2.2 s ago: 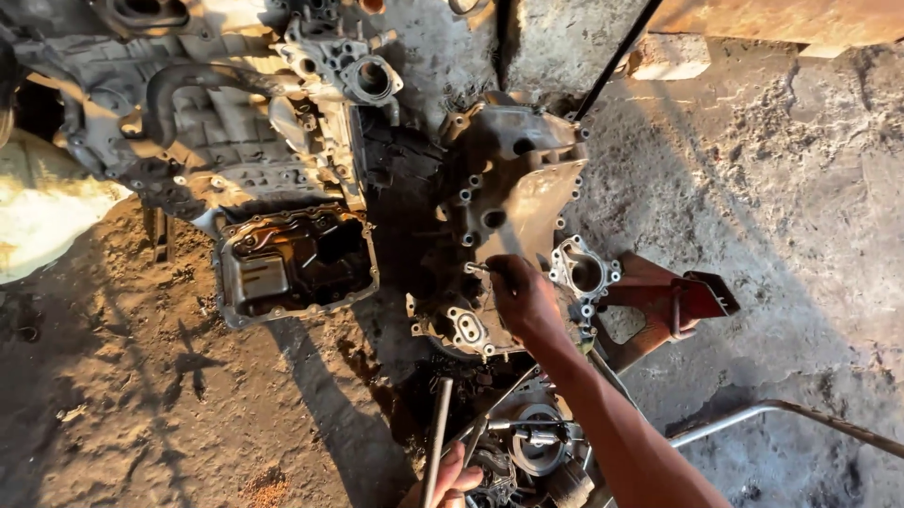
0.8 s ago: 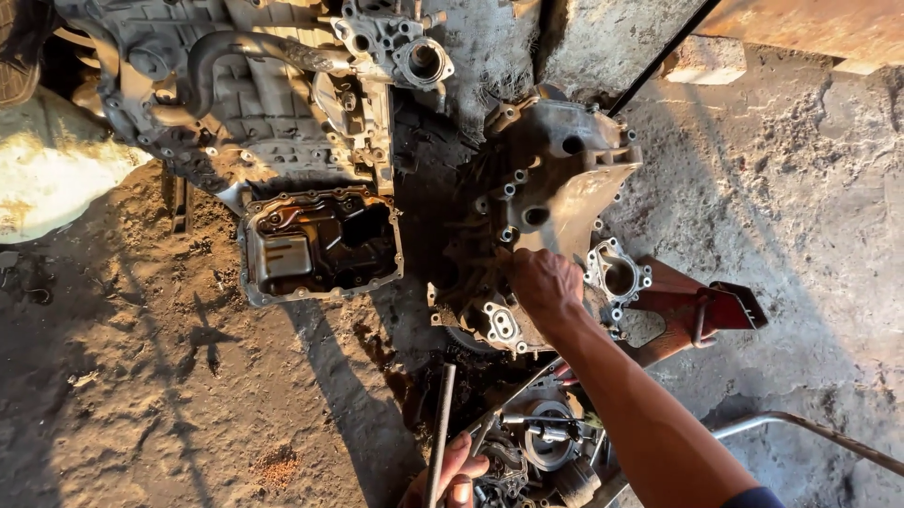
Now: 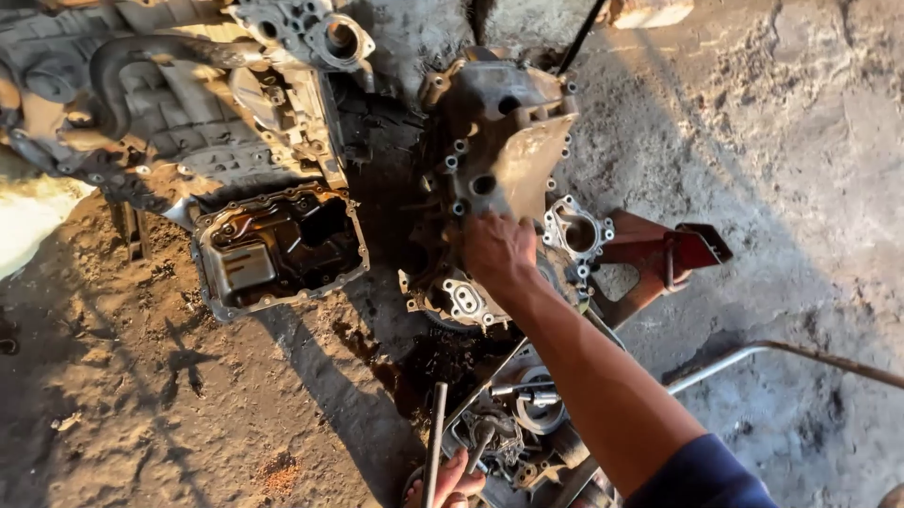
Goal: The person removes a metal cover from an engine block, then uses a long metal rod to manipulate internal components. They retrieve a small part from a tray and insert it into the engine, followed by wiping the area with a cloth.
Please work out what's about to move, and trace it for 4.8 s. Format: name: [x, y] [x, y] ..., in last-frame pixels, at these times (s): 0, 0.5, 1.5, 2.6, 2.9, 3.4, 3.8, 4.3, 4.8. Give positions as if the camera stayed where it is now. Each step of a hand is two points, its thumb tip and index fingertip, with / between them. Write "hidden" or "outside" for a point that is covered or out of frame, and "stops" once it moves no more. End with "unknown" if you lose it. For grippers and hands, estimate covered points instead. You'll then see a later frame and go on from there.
metal T-handle socket wrench: [434, 446] [440, 452] [417, 470] outside outside outside outside outside outside
oil filter with metal mounting bracket: [554, 456] [554, 456] [554, 456] [554, 456] [554, 456] [554, 456] [554, 456] outside outside
left hand: [452, 454]/[484, 469] [485, 472]/[446, 467] outside/[455, 480] outside outside outside outside outside outside
right hand: [452, 233]/[470, 239] [469, 246]/[468, 235] [465, 252]/[480, 259] [556, 417]/[558, 411] [567, 494]/[565, 471] [547, 493]/[537, 461] [555, 496]/[536, 463] [578, 496]/[534, 462] outside/[553, 479]

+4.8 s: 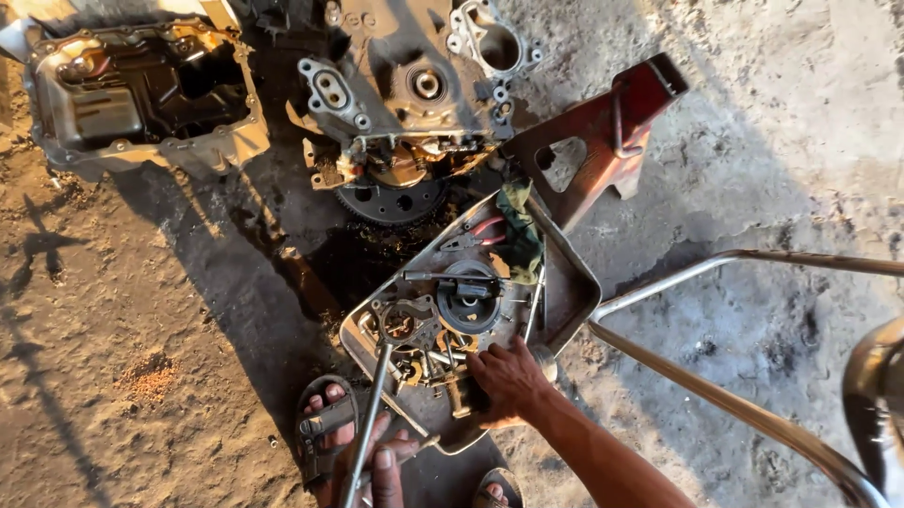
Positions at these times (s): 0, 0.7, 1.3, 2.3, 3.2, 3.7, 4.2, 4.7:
metal T-handle socket wrench: [369, 423] [376, 407] [367, 373] [344, 360] stops
oil filter with metal mounting bracket: [483, 384] [532, 371] [399, 126] outside outside outside outside outside
left hand: [387, 452]/[390, 436] [396, 390]/[415, 377] [381, 365]/[392, 379] [393, 67]/[340, 79] [405, 60]/[337, 76] [377, 65]/[308, 67] [379, 78]/[325, 83] [368, 67]/[325, 75]
right hand: [470, 423]/[470, 369] [503, 399]/[508, 308] [410, 222]/[428, 153] [355, 59]/[358, 40] [349, 38]/[357, 59] [321, 35]/[308, 41] [336, 49]/[320, 60] [311, 22]/[301, 35]

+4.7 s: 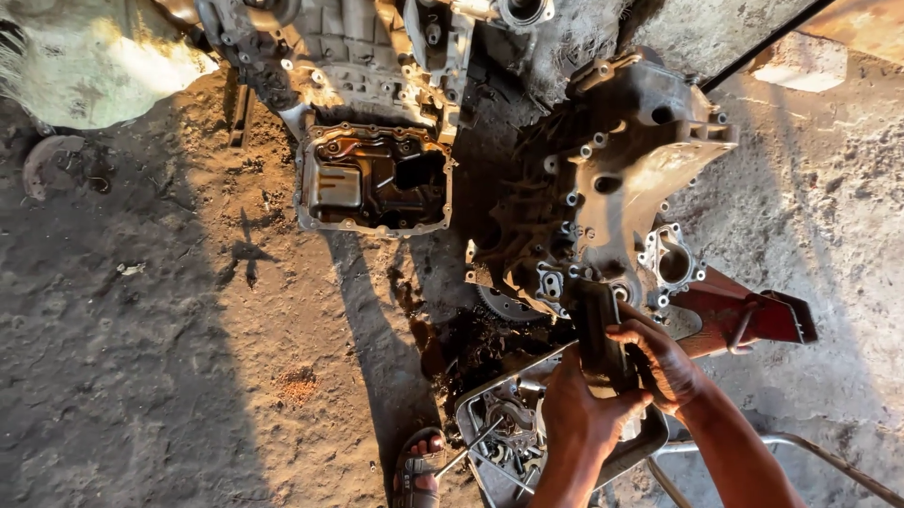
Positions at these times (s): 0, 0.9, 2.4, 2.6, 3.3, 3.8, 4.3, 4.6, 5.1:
oil filter with metal mounting bracket: [605, 347] [578, 338] [584, 332] [586, 334] [611, 327] [615, 320] [599, 319] [593, 322] [585, 327]
left hand: [649, 392]/[598, 350] [614, 382]/[573, 347] [625, 370]/[564, 314] [626, 360]/[580, 318] [627, 359]/[591, 326] [640, 338]/[588, 310] [636, 351]/[577, 308] [633, 346]/[560, 308] [617, 357]/[556, 309]
right hand: [610, 330]/[584, 306] [604, 334]/[601, 317] [611, 342]/[613, 323] [613, 345]/[615, 325] [640, 337]/[634, 318] [637, 332]/[642, 345] [610, 325]/[626, 329] [613, 317]/[629, 325] [617, 312]/[633, 363]

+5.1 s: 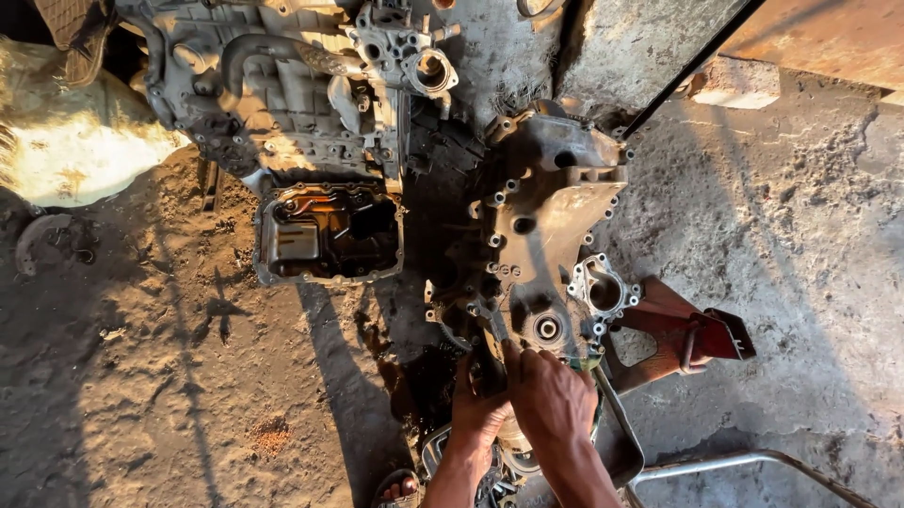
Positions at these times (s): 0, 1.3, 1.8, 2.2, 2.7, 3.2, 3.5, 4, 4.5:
oil filter with metal mounting bracket: [490, 364] [486, 375] [479, 379] [479, 377] [475, 375] [481, 382] stops
left hand: [523, 390]/[477, 347] [514, 384]/[483, 345] [474, 354]/[498, 343] [472, 355]/[488, 347] [469, 353]/[481, 347] [476, 358]/[477, 348] [476, 351]/[492, 346] [473, 354]/[484, 350] [478, 361]/[475, 350]
right hand: [507, 349]/[526, 397] [479, 340]/[499, 320] [458, 309]/[483, 324] [450, 312]/[478, 323] [453, 313]/[471, 311] [450, 307]/[472, 319] [455, 306]/[476, 320] [463, 315]/[466, 299] [450, 308]/[479, 315]

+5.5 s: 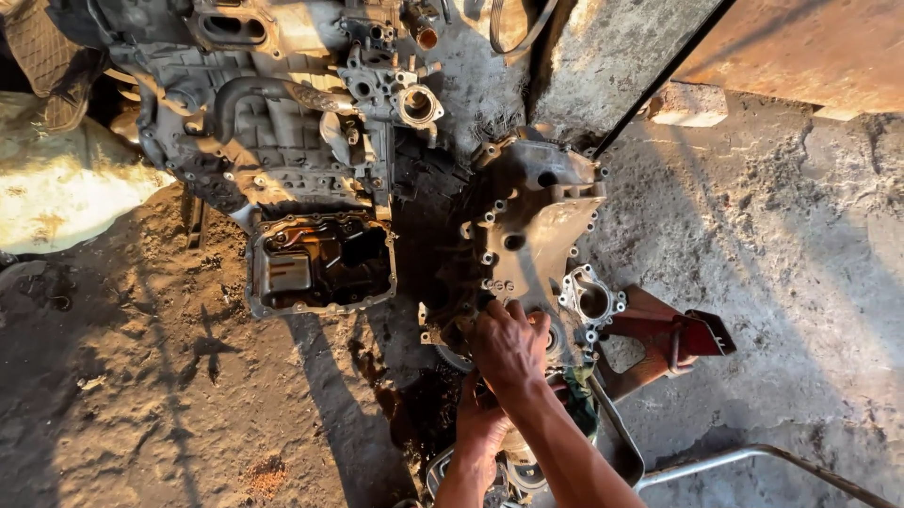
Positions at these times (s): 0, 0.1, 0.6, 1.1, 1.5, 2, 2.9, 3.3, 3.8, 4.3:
left hand: [508, 385]/[486, 361] [510, 387]/[487, 361] [517, 389]/[490, 360] [522, 392]/[492, 360] [524, 395]/[489, 360] [522, 400]/[488, 361] [507, 382]/[492, 357] [526, 398]/[490, 363] [486, 374]/[505, 364] [487, 369]/[506, 356]
right hand: [465, 329]/[485, 333] [468, 331]/[480, 334] [467, 328]/[486, 335] [467, 334]/[481, 329] [461, 332]/[487, 335] [500, 367]/[481, 328] [506, 381]/[478, 345] [512, 362]/[478, 331] [482, 356]/[490, 339] [498, 331]/[480, 342]

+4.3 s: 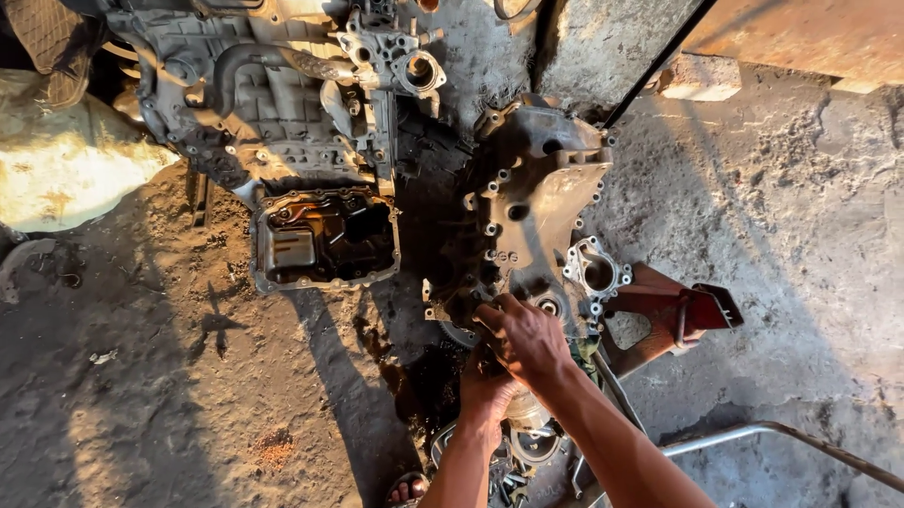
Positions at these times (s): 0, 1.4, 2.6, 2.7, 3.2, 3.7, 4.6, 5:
left hand: [488, 342]/[508, 330] [534, 369]/[492, 337] [496, 348]/[492, 329] [495, 348]/[492, 330] [488, 347]/[495, 333] stops
right hand: [497, 298]/[481, 312] [513, 324]/[483, 285] [510, 325]/[481, 287] [514, 333]/[484, 302] [516, 343]/[485, 312] [512, 340]/[488, 318] [523, 335]/[486, 324] [505, 330]/[484, 317]

